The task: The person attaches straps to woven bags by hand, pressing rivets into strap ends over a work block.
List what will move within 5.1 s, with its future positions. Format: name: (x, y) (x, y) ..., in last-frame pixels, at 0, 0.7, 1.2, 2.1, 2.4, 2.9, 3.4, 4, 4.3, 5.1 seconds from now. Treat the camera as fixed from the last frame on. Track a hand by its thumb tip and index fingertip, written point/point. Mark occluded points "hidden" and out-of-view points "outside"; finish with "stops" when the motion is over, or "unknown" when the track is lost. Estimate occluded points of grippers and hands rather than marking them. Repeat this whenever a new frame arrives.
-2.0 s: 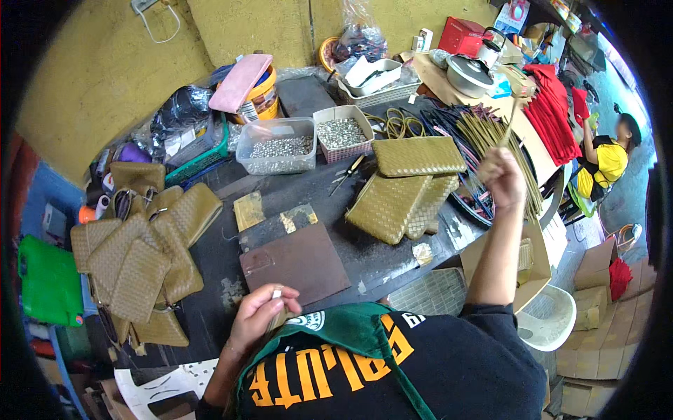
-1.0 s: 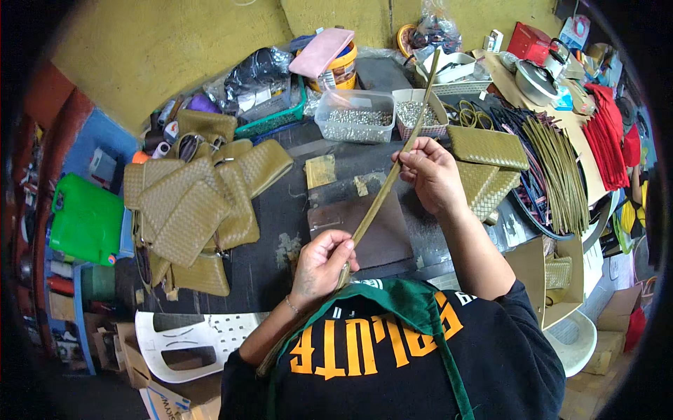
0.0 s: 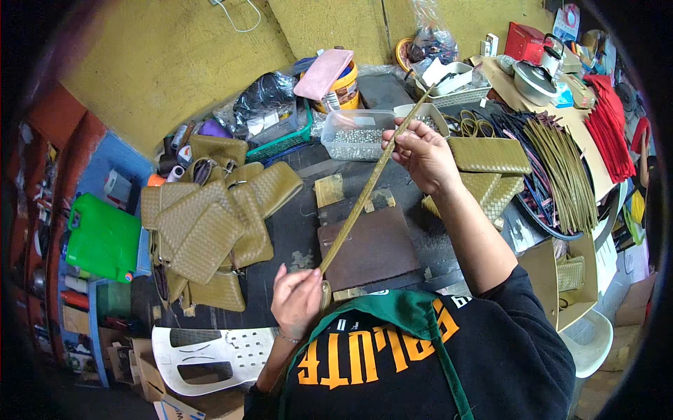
short olive leather strap: (373, 181) (374, 181) (377, 188) (396, 185) (399, 181) (384, 186) (388, 192) (380, 175) (377, 173) (382, 170)
long olive strap with metal clasp: (325, 296) (327, 295) (330, 295) (328, 299) (326, 297) (327, 296) (326, 299) (300, 339) (296, 343) (294, 343)
left hand: (319, 277)/(317, 270) (320, 282)/(322, 281) (326, 282)/(328, 280) (329, 278)/(328, 272) (316, 276)/(318, 269) (314, 275)/(317, 269) (324, 282)/(325, 272) (368, 233)/(368, 213) (358, 230)/(357, 211) (359, 231)/(364, 220)
right hand: (399, 136)/(396, 121) (401, 135)/(396, 121) (395, 156)/(394, 138) (426, 127)/(425, 114) (426, 124)/(427, 123) (425, 117)/(422, 118) (424, 116)/(422, 117) (389, 142)/(380, 141) (384, 195)/(384, 185) (372, 229)/(375, 224)

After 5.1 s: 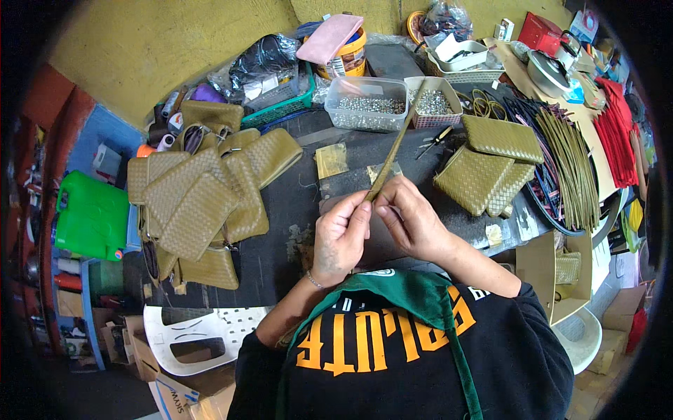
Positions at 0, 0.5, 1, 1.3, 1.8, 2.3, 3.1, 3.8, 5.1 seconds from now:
short olive leather strap: (397, 142) (403, 148) (394, 145) (396, 138) (362, 199) (372, 184) (370, 183) (388, 183) (382, 180)
long olive strap with metal clasp: (294, 331) (294, 330) (294, 331) (295, 333) (307, 322) (321, 302) (316, 311) (316, 315) (313, 318)
left hand: (369, 208)/(373, 196) (372, 210)/(373, 196) (368, 207)/(378, 200) (367, 208)/(374, 204) (287, 254)/(277, 193) (352, 231)/(356, 231) (360, 234)/(363, 239) (357, 241)/(361, 240) (358, 240)/(365, 243)
right hand: (383, 206)/(388, 201) (387, 206)/(384, 188) (404, 181)/(392, 188) (386, 188)/(376, 189) (355, 221)/(358, 214) (362, 200)/(364, 191) (371, 197)/(368, 195) (381, 203)/(379, 198) (370, 211)/(367, 203)

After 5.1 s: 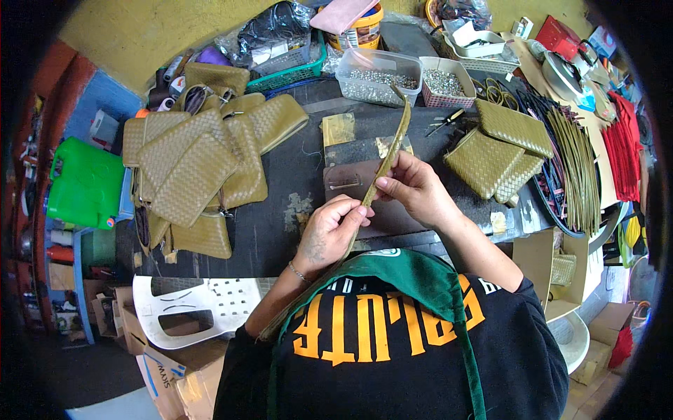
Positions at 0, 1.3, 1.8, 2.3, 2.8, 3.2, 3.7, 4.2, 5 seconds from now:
short olive leather strap: (394, 149) (447, 147) (468, 147) (469, 152) (474, 143) (469, 139) (469, 140) (468, 146) (472, 146)
left hand: (363, 210)/(370, 214) (362, 242)/(358, 237) (381, 244)/(377, 238) (385, 247)/(381, 241) (392, 234)/(388, 228) (388, 223)/(383, 219) (388, 220)/(384, 217) (390, 223)/(389, 222) (391, 223)/(389, 221)
right hand: (379, 180)/(376, 172) (469, 118)/(460, 102) (484, 126)/(473, 107) (486, 130)/(476, 111) (488, 128)/(480, 112) (482, 125)/(473, 110) (482, 124)/(473, 111) (477, 125)/(480, 118) (481, 131)/(488, 115)

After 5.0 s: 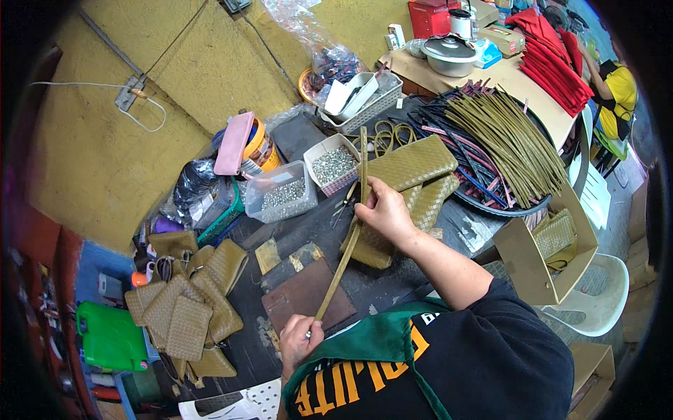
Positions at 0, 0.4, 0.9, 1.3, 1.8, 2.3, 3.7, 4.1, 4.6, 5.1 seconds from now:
short olive leather strap: (357, 226) (358, 229) (342, 242) (326, 253) (318, 261) (299, 264) (309, 264) (318, 257) (328, 257) (335, 268)
long olive strap with metal clasp: hidden hidden hidden hidden (310, 378) (304, 378) (306, 412) (305, 412) (306, 416) (295, 409)
left hand: (316, 323)/(315, 322) (316, 324)/(315, 323) (321, 321)/(326, 322) (322, 317)/(327, 319) (316, 310)/(324, 313) (306, 309)/(313, 311) (317, 308)/(321, 309) (320, 311)/(319, 308) (330, 319)/(326, 309) (332, 323)/(328, 322)
right hand: (360, 206)/(364, 182) (362, 208)/(365, 182) (373, 169)/(379, 155) unknown

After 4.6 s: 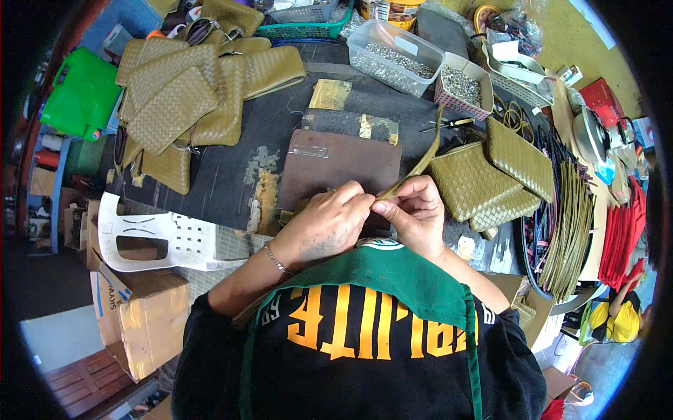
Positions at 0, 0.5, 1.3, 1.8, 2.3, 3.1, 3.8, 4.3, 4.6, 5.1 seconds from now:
short olive leather strap: (428, 156) (429, 174) (542, 182) (531, 244) (518, 264) (522, 263) (527, 259) (523, 287) (519, 261) (504, 208)
long olive strap with metal clasp: (252, 310) (257, 306) (268, 305) (255, 308) (249, 310) (251, 309) (252, 308) (258, 304) (258, 296) (250, 295)
left hand: (366, 215)/(370, 201) (389, 231)/(381, 224) (404, 251)/(402, 241) (377, 235)/(383, 223) (373, 230)/(370, 219) (370, 235)/(376, 214) (382, 239)/(383, 225) (388, 241)/(385, 234) (383, 236)/(384, 224) (363, 223)/(363, 215)
right hand: (379, 206)/(387, 197) (416, 149)/(423, 123) (460, 126)/(452, 120) (419, 217)/(432, 200) (409, 227)/(422, 215) (407, 230)/(416, 214) (396, 233)/(408, 214) (399, 244)/(408, 234) (396, 241)/(400, 228) (408, 74)/(409, 75)

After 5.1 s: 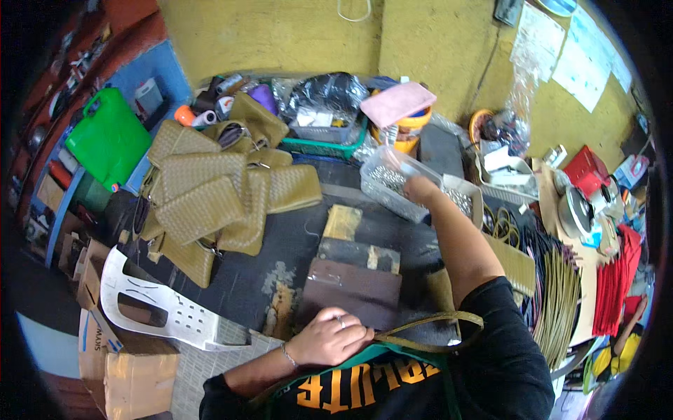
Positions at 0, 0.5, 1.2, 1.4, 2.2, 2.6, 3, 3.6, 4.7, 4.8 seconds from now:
short olive leather strap: (478, 322) (483, 327) (490, 379) (491, 384) (505, 366) (499, 301) (486, 275) (486, 303) (590, 269) (605, 259)
long olive strap with metal clasp: (273, 391) (275, 389) (284, 393) (283, 398) (281, 393) (292, 387) (293, 391) (300, 384) (447, 325) (469, 317)
left hand: (366, 341)/(367, 335) (369, 335)/(374, 328) (389, 357)/(389, 351) (388, 360)/(385, 356) (382, 358)/(384, 345) (387, 361)/(388, 307) (393, 350)/(400, 315) (385, 342)/(382, 340) (409, 315)/(408, 298) (396, 290)/(393, 274)
right hand: (406, 194)/(407, 195) (405, 187)/(406, 186) (404, 348)/(401, 341) (401, 354)/(396, 346) (391, 361)/(391, 346) (386, 342)/(388, 335) (390, 337)/(390, 328) (400, 338)/(398, 330) (536, 289)/(532, 286) (557, 273)/(549, 274)

